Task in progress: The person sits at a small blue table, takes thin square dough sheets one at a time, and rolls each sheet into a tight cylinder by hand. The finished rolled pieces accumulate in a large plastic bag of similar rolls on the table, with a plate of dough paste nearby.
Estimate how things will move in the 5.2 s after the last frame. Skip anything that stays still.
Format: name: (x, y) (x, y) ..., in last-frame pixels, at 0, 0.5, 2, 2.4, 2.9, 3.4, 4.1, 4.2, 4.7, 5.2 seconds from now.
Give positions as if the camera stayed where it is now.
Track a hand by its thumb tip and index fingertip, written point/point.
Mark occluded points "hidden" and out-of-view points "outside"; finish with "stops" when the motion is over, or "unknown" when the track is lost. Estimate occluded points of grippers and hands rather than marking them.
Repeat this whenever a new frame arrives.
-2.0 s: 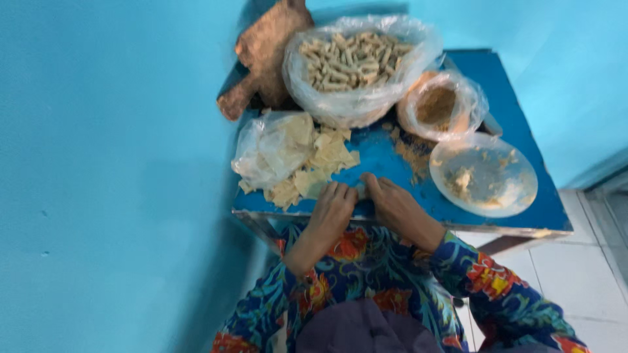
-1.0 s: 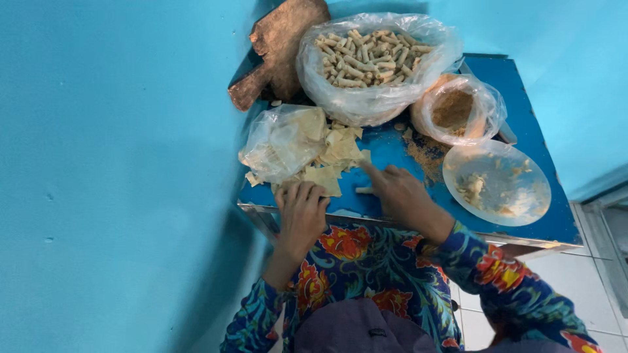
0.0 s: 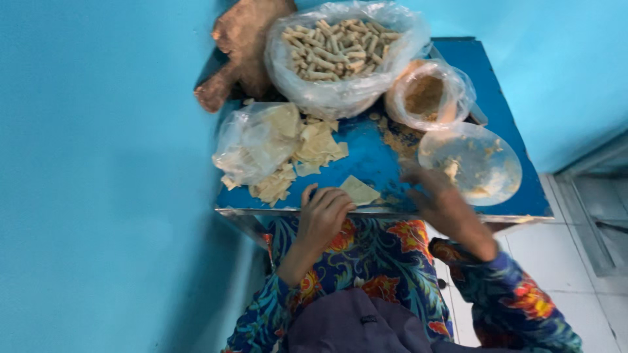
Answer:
right hand: (410, 195)/(405, 169) (510, 218)/(489, 182) (374, 186)/(371, 179) (373, 183)/(349, 171) (376, 182)/(357, 173) (406, 121)/(391, 110) (406, 99)/(414, 94) (407, 103)/(405, 95) (405, 100)/(410, 91) (399, 101)/(400, 92)

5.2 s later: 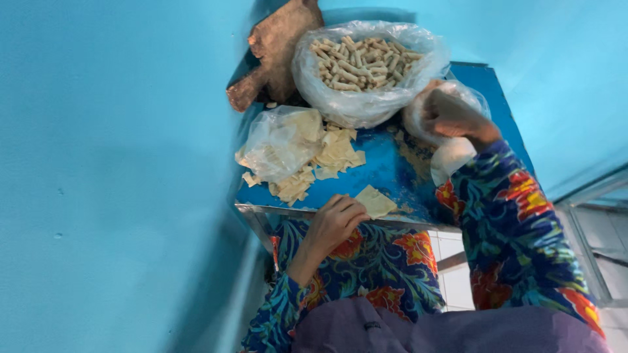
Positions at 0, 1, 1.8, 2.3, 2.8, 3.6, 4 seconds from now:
thin square dough sheet: (375, 202) (365, 199) (369, 201) (367, 197) (367, 195) stops
left hand: (367, 217)/(362, 214) (362, 213)/(356, 209) (360, 224)/(364, 213) (361, 203)/(360, 200) (359, 203)/(359, 203) (361, 205)/(356, 199) (353, 202)/(357, 195)
right hand: (415, 119)/(417, 110) (387, 214)/(377, 202) (386, 219)/(376, 188) (368, 202)/(366, 165) (375, 212)/(369, 180) (374, 204)/(369, 179) (369, 197)/(368, 171)

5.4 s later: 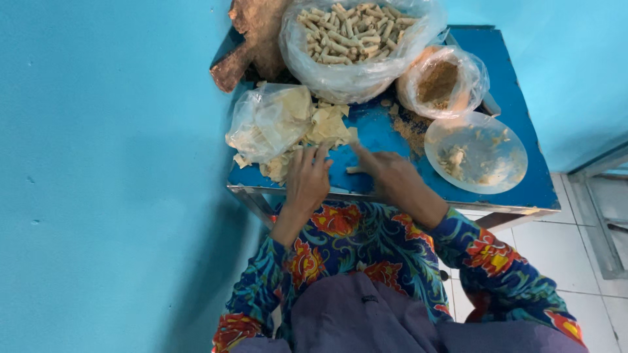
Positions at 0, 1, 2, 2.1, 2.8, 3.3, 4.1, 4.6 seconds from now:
left hand: (332, 162)/(326, 142) (332, 159)/(327, 151) (352, 173)/(348, 167) (355, 176)/(354, 175) (356, 200)/(359, 185) stops
right hand: (366, 184)/(358, 141) (344, 109)/(337, 84) (359, 167)/(347, 132) (361, 171)/(350, 137) (490, 196)/(479, 159) (490, 177)/(460, 153) (491, 174)/(474, 166) (392, 175)/(393, 162)

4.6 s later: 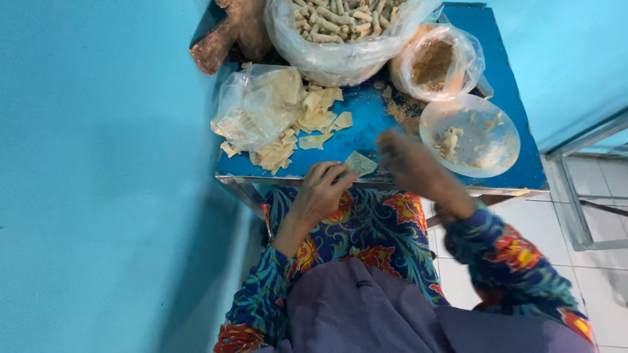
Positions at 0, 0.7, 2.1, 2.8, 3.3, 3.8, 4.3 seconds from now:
right hand: (385, 160)/(385, 146) (388, 124)/(388, 107) (379, 129)/(366, 96) (370, 165)/(351, 153) (368, 168)/(354, 152) (432, 70)/(423, 66) (405, 67)/(412, 59)

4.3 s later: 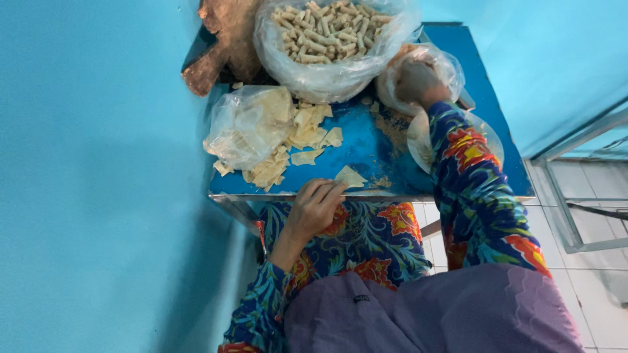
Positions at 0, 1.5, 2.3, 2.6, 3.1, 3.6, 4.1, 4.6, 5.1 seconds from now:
left hand: (344, 198)/(344, 185) (340, 191)/(326, 187) (336, 189)/(327, 187) (335, 188)/(327, 188) (332, 183)/(330, 186) (334, 191)/(327, 187) (329, 188)/(325, 186) (333, 184)/(330, 184) (341, 193)/(340, 187)
right hand: (389, 85)/(395, 77) (362, 175)/(363, 159) (361, 173)/(359, 154) (354, 172)/(351, 153) (362, 180)/(354, 162) (361, 179)/(353, 163) (358, 183)/(353, 171) stops

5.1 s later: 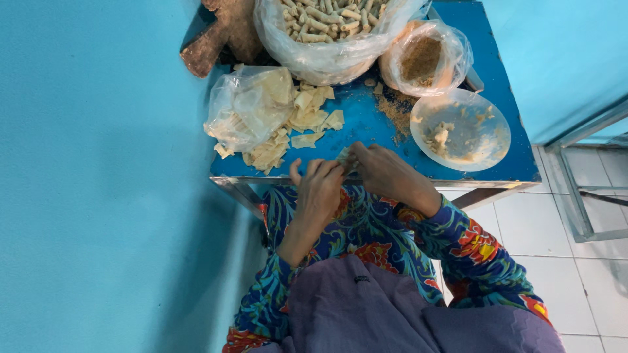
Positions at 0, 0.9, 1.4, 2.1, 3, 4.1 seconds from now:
left hand: (343, 177)/(342, 171) (340, 168)/(353, 163) (343, 170)/(352, 169) (338, 160)/(341, 165) (340, 154)/(339, 157) (333, 172)/(332, 172)
right hand: (360, 170)/(354, 155) (358, 178)/(350, 154) (356, 165)/(350, 151) (351, 173)/(351, 150) (347, 158)/(340, 126) (355, 169)/(345, 144)

